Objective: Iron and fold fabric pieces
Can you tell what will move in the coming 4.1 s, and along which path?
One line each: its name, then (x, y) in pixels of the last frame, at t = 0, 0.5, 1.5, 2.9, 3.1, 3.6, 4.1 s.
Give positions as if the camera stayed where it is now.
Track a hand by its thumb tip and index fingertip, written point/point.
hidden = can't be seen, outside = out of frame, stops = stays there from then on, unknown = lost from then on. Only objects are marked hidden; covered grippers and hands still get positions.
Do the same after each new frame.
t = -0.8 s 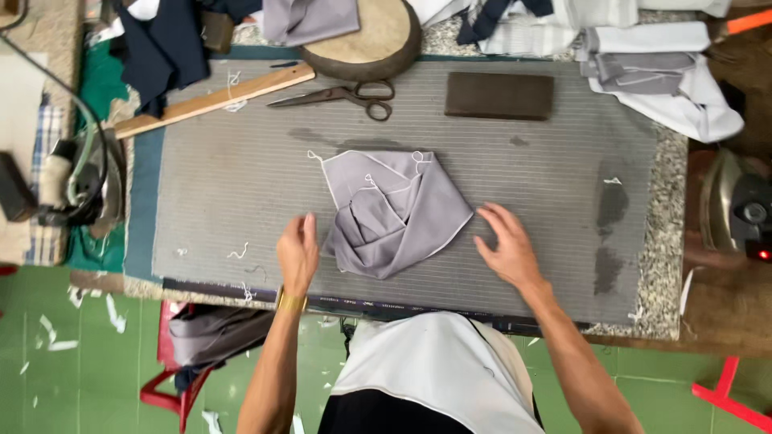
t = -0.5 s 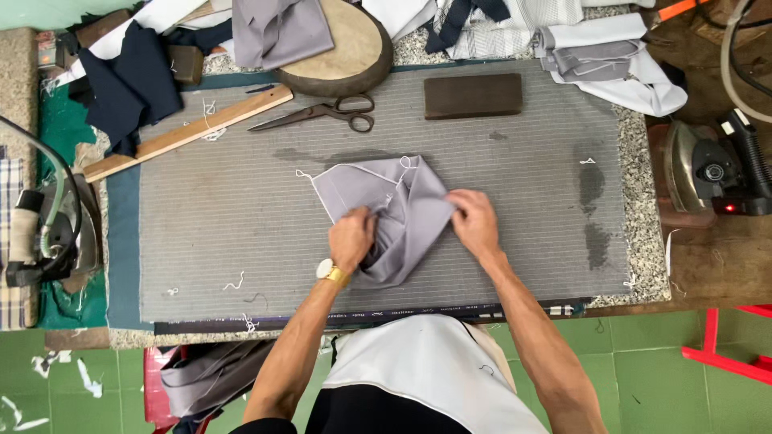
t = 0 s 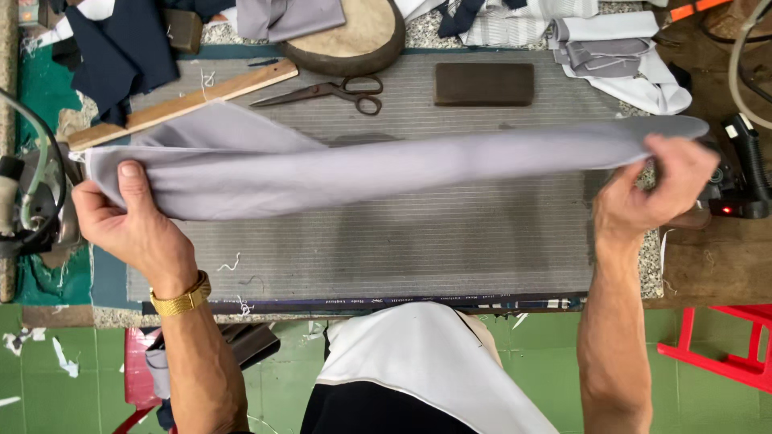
light purple-grey trouser fabric panel with chalk writing: (374, 172) (388, 176) (403, 223) (377, 209) stops
left hand: (126, 166)/(127, 190) (227, 234)/(208, 238) (219, 225)/(211, 221) (211, 263)/(213, 251) (276, 232)/(266, 216) (409, 221)/(391, 191) (385, 221)/(360, 203)
right hand: (640, 156)/(645, 143) (525, 213)/(525, 197) (541, 187)/(528, 157) (579, 249)/(574, 232) (543, 230)/(552, 212) (598, 218)/(615, 197) unknown

